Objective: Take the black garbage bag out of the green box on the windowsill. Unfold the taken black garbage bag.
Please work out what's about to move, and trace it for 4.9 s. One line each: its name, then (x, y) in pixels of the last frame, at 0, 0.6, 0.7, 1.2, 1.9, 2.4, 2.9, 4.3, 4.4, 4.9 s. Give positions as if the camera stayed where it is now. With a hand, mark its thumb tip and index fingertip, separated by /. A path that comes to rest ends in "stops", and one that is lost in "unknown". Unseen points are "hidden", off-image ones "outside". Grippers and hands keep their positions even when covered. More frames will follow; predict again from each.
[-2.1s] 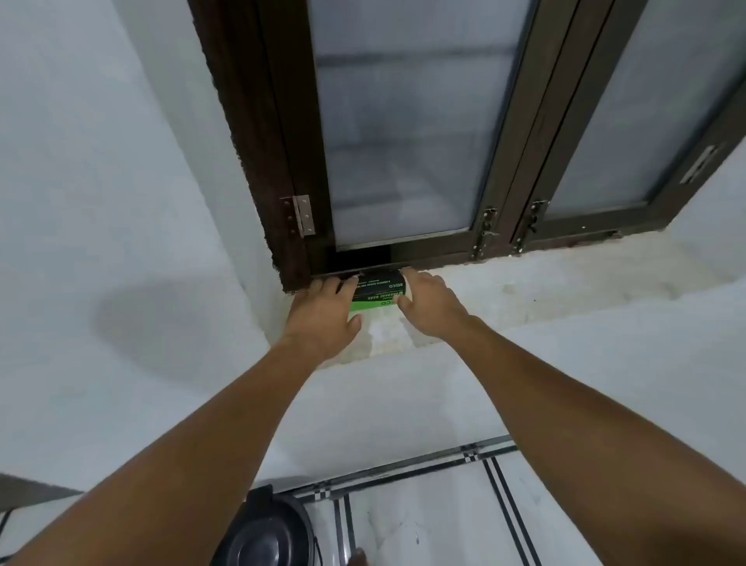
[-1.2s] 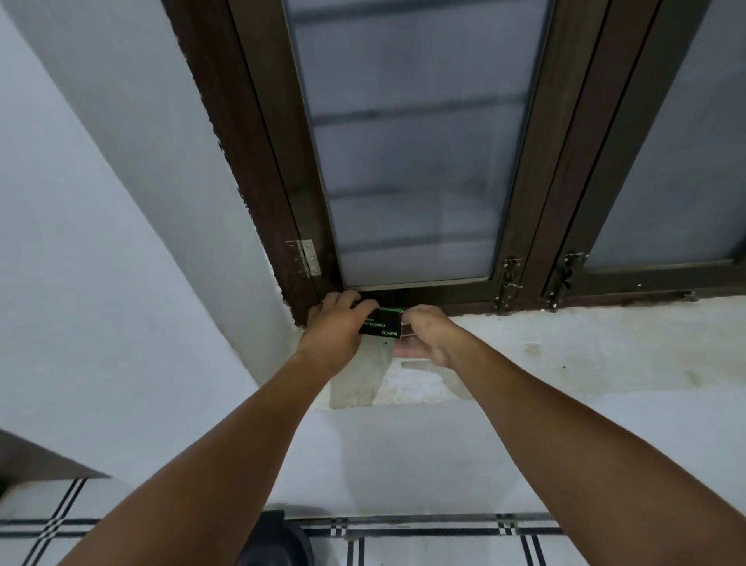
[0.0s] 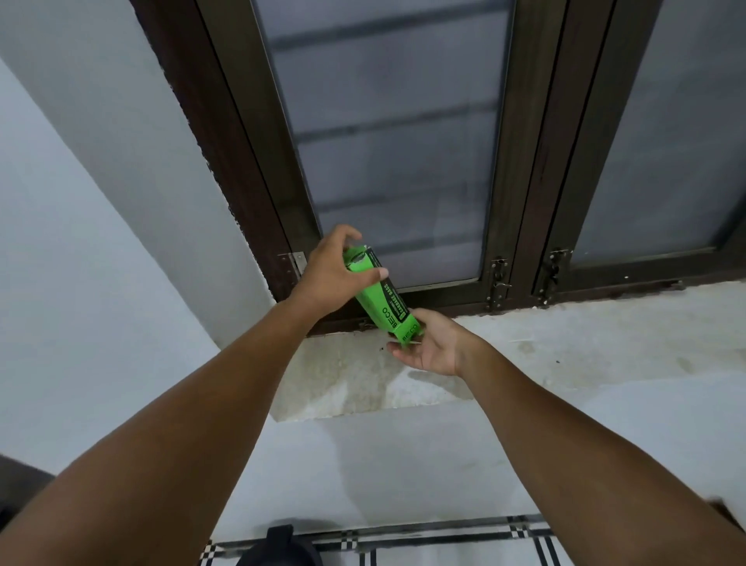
green and black cardboard box: (380, 293) (375, 292) (376, 293) (389, 330) (378, 346) stops
roll of black garbage bags: hidden (396, 336) (398, 337) (398, 322) (397, 301) (382, 309) (375, 307) (367, 333) (365, 328) (346, 313)
black garbage bag: hidden hidden hidden hidden hidden hidden (402, 305) (408, 335) (406, 332) (395, 320)
left hand: (385, 271)/(363, 238) (357, 255)/(342, 247) (357, 258)/(344, 253) (369, 321)/(361, 312) (374, 322)/(364, 328) (372, 306)/(385, 305) (369, 306)/(380, 304) (382, 341)/(357, 327) (384, 330)/(367, 312) (375, 314)/(375, 301)
right hand: (405, 311)/(389, 325) (406, 321)/(390, 335) (405, 322)/(391, 335) (434, 320)/(427, 325) (408, 314)/(409, 297) (399, 301)/(400, 306) (423, 305)/(415, 294) (431, 309)/(418, 307) (420, 283)/(411, 302) (409, 300)/(424, 304)

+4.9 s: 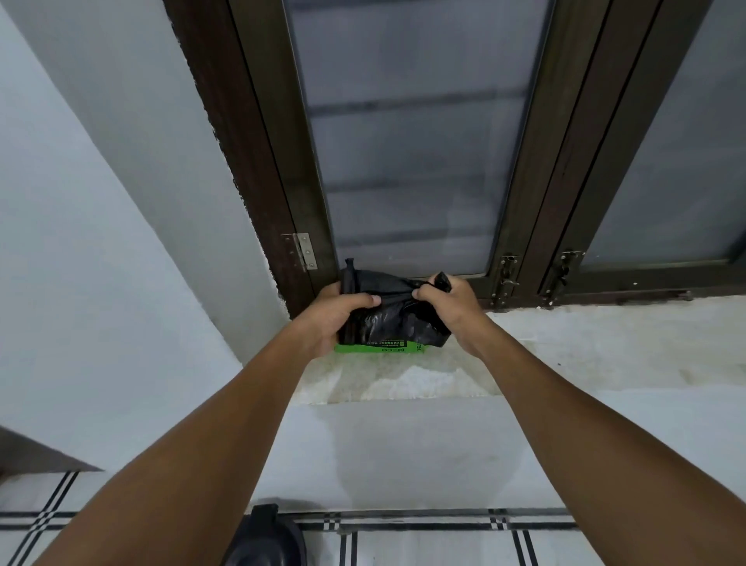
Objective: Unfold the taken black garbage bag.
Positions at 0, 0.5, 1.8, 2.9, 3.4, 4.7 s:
roll of black garbage bags: (349, 300) (353, 297) (347, 289) (363, 293) (353, 285) (352, 293)
black garbage bag: (399, 310) (401, 305) (398, 294) (413, 311) (409, 295) (409, 302)
left hand: (379, 303)/(379, 290) (358, 297)/(370, 288) (361, 286)/(370, 282) (375, 291)/(379, 287) (372, 284)/(369, 280) (368, 281)/(374, 284)
right hand: (414, 291)/(430, 296) (416, 265)/(410, 279) (397, 272)/(407, 288) (395, 297)/(405, 301) (415, 292)/(412, 276) (413, 273)/(413, 280)

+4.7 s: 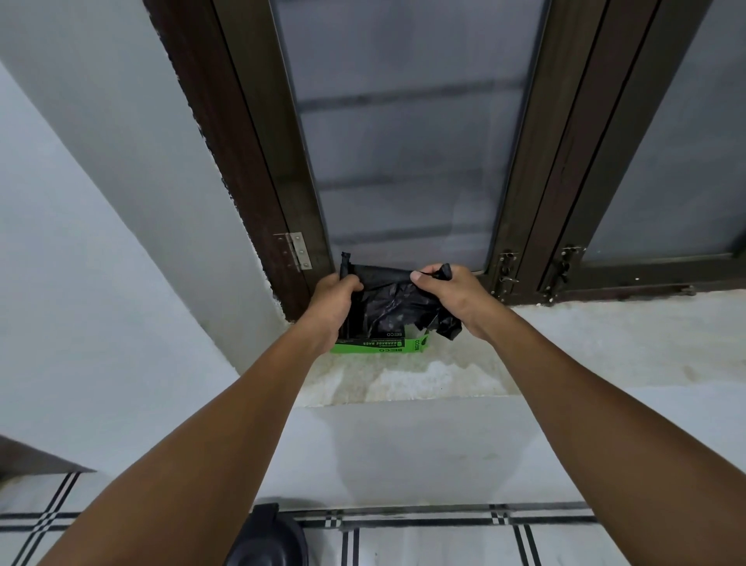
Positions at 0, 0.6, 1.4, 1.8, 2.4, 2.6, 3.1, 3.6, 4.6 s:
roll of black garbage bags: (347, 294) (356, 291) (359, 280) (363, 277) (352, 276) (362, 279) (369, 279) (363, 302) (403, 299)
black garbage bag: (406, 302) (409, 313) (399, 304) (401, 298) (417, 297) (438, 319) (417, 313) (463, 327) (518, 341)
left hand: (364, 281)/(370, 284) (371, 270)/(379, 285) (387, 267)/(389, 274) (390, 268)/(391, 274) (359, 249)/(362, 256) (363, 250)/(367, 266) (391, 241)/(394, 266) (345, 255)/(371, 282) (397, 297)/(381, 294)
right hand: (410, 273)/(410, 280) (396, 277)/(396, 290) (404, 268)/(403, 275) (406, 270)/(407, 273) (417, 259)/(415, 272) (396, 293)/(406, 296) (402, 276)/(383, 286) (429, 299)/(439, 303) (407, 294)/(403, 302)

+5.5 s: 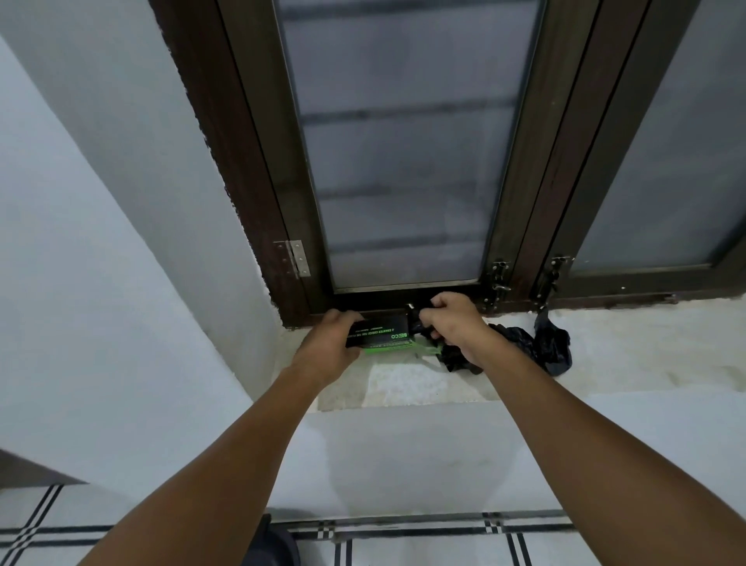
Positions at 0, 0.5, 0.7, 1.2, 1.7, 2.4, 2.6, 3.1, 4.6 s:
green and black cardboard box: (378, 333) (368, 315) (365, 310) (369, 303) (373, 299) (370, 307) (368, 309) (374, 313) (360, 341)
roll of black garbage bags: (417, 322) (399, 294) hidden hidden hidden hidden hidden hidden hidden
left hand: (359, 350)/(361, 318) (360, 338)/(352, 308) (360, 335)/(350, 308) (362, 330)/(352, 302) (366, 327)/(354, 300) (347, 301)/(344, 310) (344, 313)/(336, 310) (358, 326)/(348, 296) (329, 320)/(320, 329)
right hand: (424, 322)/(430, 316) (400, 303)/(402, 295) (395, 294)/(395, 283) (406, 274)/(401, 278) (431, 267)/(409, 272) (410, 290)/(404, 281) (406, 287)/(416, 286) (415, 293)/(418, 303) (392, 327)/(389, 323)

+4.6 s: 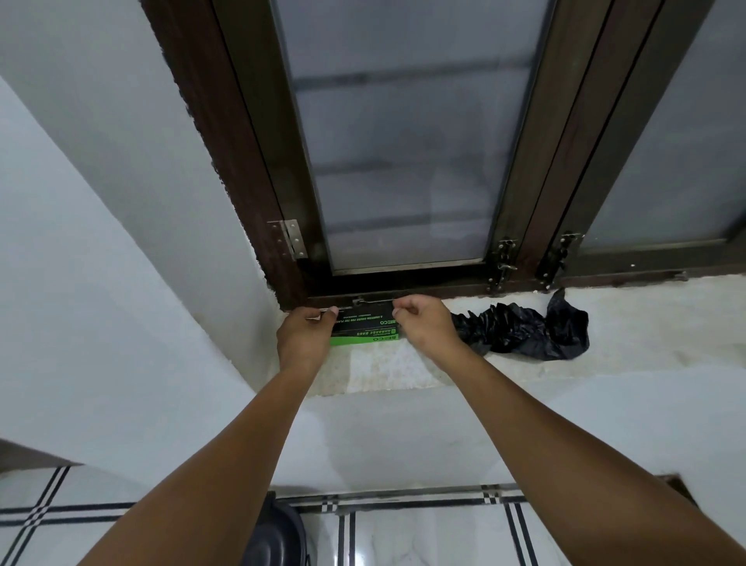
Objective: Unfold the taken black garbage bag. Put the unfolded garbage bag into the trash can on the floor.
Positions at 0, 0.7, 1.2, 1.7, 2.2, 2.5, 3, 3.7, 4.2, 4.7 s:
black garbage bag: (521, 329) (516, 334) (420, 378) outside outside outside outside outside outside outside
left hand: (330, 303)/(321, 313) (473, 358)/(463, 310) (393, 376)/(408, 355) (220, 545)/(250, 505) outside outside outside outside outside outside
right hand: (395, 310)/(392, 306) (512, 338)/(523, 296) (455, 341)/(472, 314) (341, 477)/(341, 494) outside outside outside outside outside outside

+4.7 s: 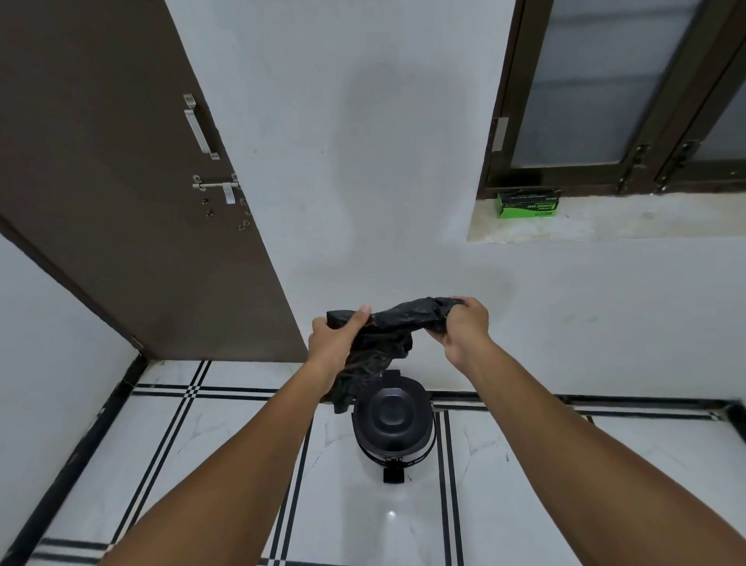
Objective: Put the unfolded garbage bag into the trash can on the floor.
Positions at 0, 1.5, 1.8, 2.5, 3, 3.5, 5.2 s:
black garbage bag: (379, 338) (402, 366) (416, 353) (358, 389) (364, 403) (375, 429) (393, 447)
left hand: (366, 306)/(350, 325) (352, 339)/(364, 334) (336, 359)/(342, 357) (320, 399)/(308, 379) (334, 401)/(322, 385) (353, 437)/(341, 425) (361, 462)/(345, 439)
right hand: (449, 318)/(442, 303) (398, 329)/(417, 334) (484, 305)/(479, 317) (414, 379)/(416, 380) (405, 389)/(405, 393) (415, 408)/(413, 412) (446, 446)/(450, 447)

